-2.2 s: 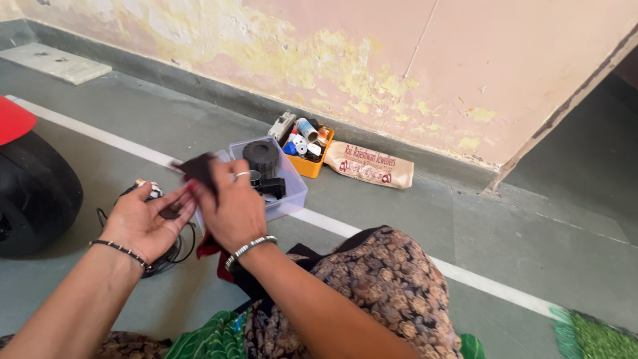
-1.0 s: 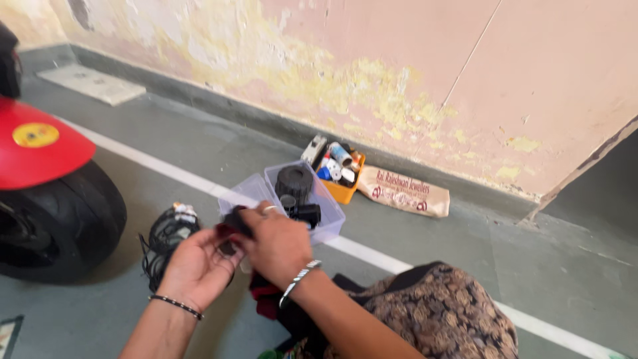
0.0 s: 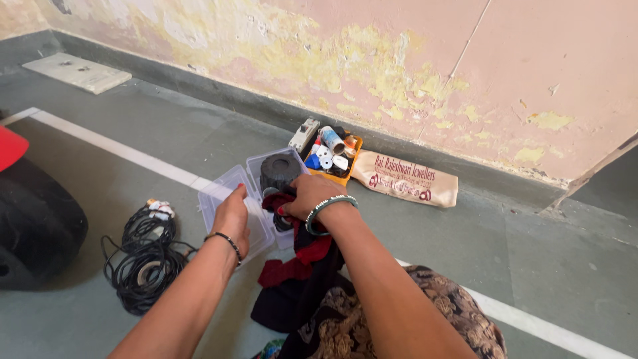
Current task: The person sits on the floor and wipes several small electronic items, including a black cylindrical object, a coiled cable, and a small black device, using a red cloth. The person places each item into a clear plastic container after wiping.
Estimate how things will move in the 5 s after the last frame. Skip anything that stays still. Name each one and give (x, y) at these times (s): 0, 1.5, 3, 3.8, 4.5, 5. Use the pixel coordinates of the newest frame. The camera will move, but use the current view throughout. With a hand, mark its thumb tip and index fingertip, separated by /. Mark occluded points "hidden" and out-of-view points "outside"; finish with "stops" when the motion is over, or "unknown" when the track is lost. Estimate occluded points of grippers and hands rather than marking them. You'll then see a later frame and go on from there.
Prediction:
red and black cloth: (301, 244) (208, 259) (188, 251) (198, 281) (192, 249) (195, 265)
black cable bundle with white plugs: (151, 223) (151, 223) (114, 240) (93, 291) stops
small cream rectangular piece: hidden hidden (121, 290) (150, 273) (171, 261) (169, 275)
left hand: (241, 187)/(251, 196) (174, 269)/(168, 254) (67, 237)/(64, 245) (177, 266)/(186, 239) (177, 238)/(185, 236) (187, 261)/(192, 244)
right hand: (281, 214)/(294, 189) (190, 244)/(213, 237) (160, 221)/(189, 213) (182, 263)/(203, 249) (179, 250)/(202, 228) (185, 249)/(214, 247)

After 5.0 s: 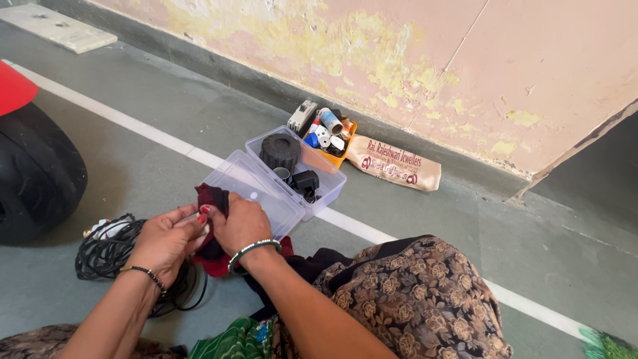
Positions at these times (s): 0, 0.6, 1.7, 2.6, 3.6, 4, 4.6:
red and black cloth: (214, 224) (214, 228) (209, 218) (315, 209) (265, 209) (228, 217) (210, 202)
small cream rectangular piece: (204, 225) hidden (196, 224) (278, 171) (298, 181) (304, 185) (304, 185)
left hand: (204, 221)/(207, 207) (198, 213)/(204, 225) (187, 211)/(197, 213) (265, 171)/(276, 166) (222, 196)/(224, 186) (190, 220)/(187, 202) (189, 207)/(192, 212)
right hand: (207, 208)/(231, 209) (204, 224)/(212, 212) (197, 216)/(220, 212) (298, 179)/(317, 172) (253, 183)/(272, 185) (219, 202)/(238, 200) (213, 218)/(223, 201)

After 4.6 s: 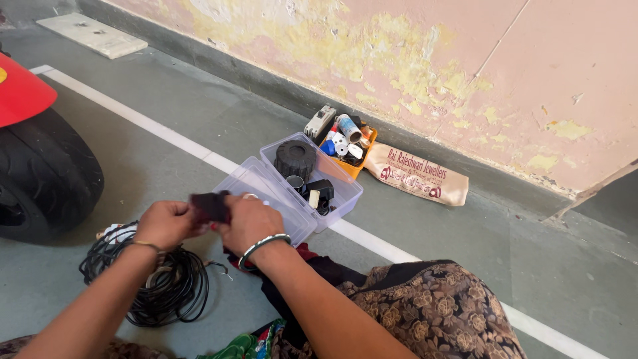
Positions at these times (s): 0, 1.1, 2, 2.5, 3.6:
red and black cloth: (214, 211) (205, 214) (197, 215) (201, 222) (332, 205)
left hand: (198, 213)/(201, 217) (181, 211)/(192, 216) (186, 217)/(192, 212) (191, 224)/(201, 226) (301, 168)/(303, 165)
right hand: (215, 228)/(228, 211) (193, 210)/(223, 205) (203, 225)/(202, 201) (204, 232)/(214, 216) (318, 175)/(328, 163)

